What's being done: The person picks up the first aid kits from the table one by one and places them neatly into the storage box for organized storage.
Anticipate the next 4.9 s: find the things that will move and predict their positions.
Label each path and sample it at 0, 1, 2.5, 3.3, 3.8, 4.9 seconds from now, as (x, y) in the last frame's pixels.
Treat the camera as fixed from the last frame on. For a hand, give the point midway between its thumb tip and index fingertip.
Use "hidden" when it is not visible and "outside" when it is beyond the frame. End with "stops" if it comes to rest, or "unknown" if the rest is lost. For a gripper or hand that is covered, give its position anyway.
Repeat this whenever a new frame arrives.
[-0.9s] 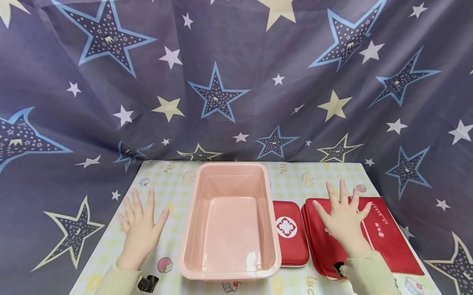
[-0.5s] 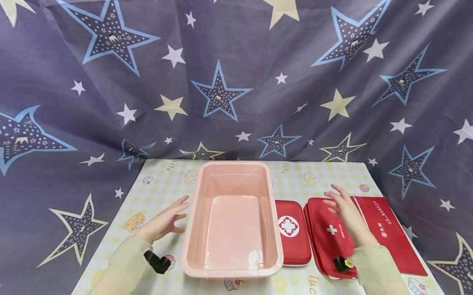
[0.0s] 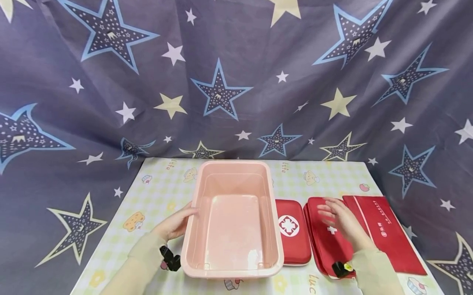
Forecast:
right hand: (317, 199) (308, 198) (293, 213) (291, 216) stops

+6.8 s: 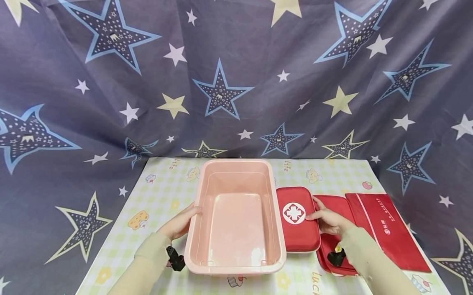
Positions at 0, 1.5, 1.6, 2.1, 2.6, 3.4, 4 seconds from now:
small red hard first aid case: (296, 219) (309, 195) (310, 193) (308, 184) (301, 178) (271, 175) (244, 181)
right hand: (301, 205) (319, 185) (320, 182) (319, 175) (311, 168) (283, 164) (256, 169)

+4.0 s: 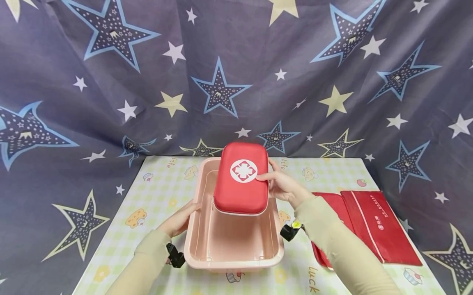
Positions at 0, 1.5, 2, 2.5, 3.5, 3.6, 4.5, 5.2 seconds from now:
small red hard first aid case: (242, 178) (232, 190) (230, 195) (230, 207) (244, 214) stops
right hand: (255, 166) (244, 177) (241, 181) (244, 180) (247, 174) (248, 173) (278, 170) (300, 181)

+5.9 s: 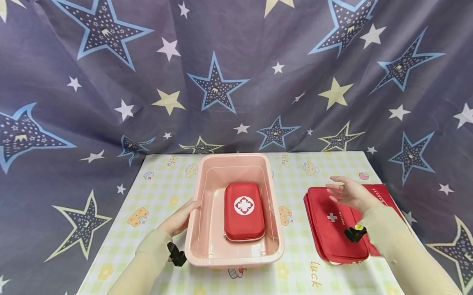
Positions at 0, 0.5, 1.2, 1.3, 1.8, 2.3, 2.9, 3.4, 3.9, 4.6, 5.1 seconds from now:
red soft first aid pouch with white cross: (335, 224) (335, 224) (335, 224) (335, 224) (337, 225) (338, 224) (341, 225) (346, 226) (342, 225) stops
right hand: (322, 177) (334, 186) (341, 205) (340, 207) (335, 210) (336, 212) (337, 213) (337, 213) (333, 216) (339, 209) (340, 208)

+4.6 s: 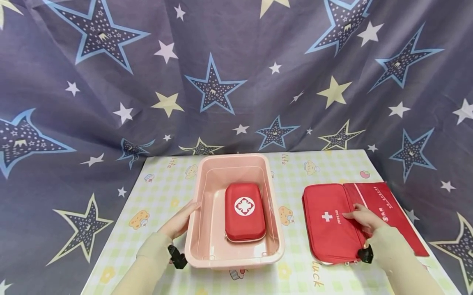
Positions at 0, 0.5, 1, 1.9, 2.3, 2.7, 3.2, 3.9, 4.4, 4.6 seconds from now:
red soft first aid pouch with white cross: (333, 223) (333, 224) (332, 227) (322, 215) (320, 207) (316, 198) (317, 187) (303, 173) (281, 170) (271, 172)
right hand: (340, 209) (341, 208) (338, 209) (332, 198) (329, 192) (326, 184) (329, 175) (316, 161) (294, 157) (285, 156)

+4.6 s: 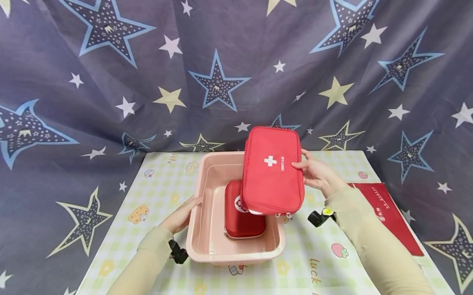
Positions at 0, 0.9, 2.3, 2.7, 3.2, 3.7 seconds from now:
red soft first aid pouch with white cross: (273, 170) (249, 178) (237, 193) (231, 210) stops
right hand: (287, 155) (263, 162) (250, 172) (252, 172) (253, 167) (268, 163)

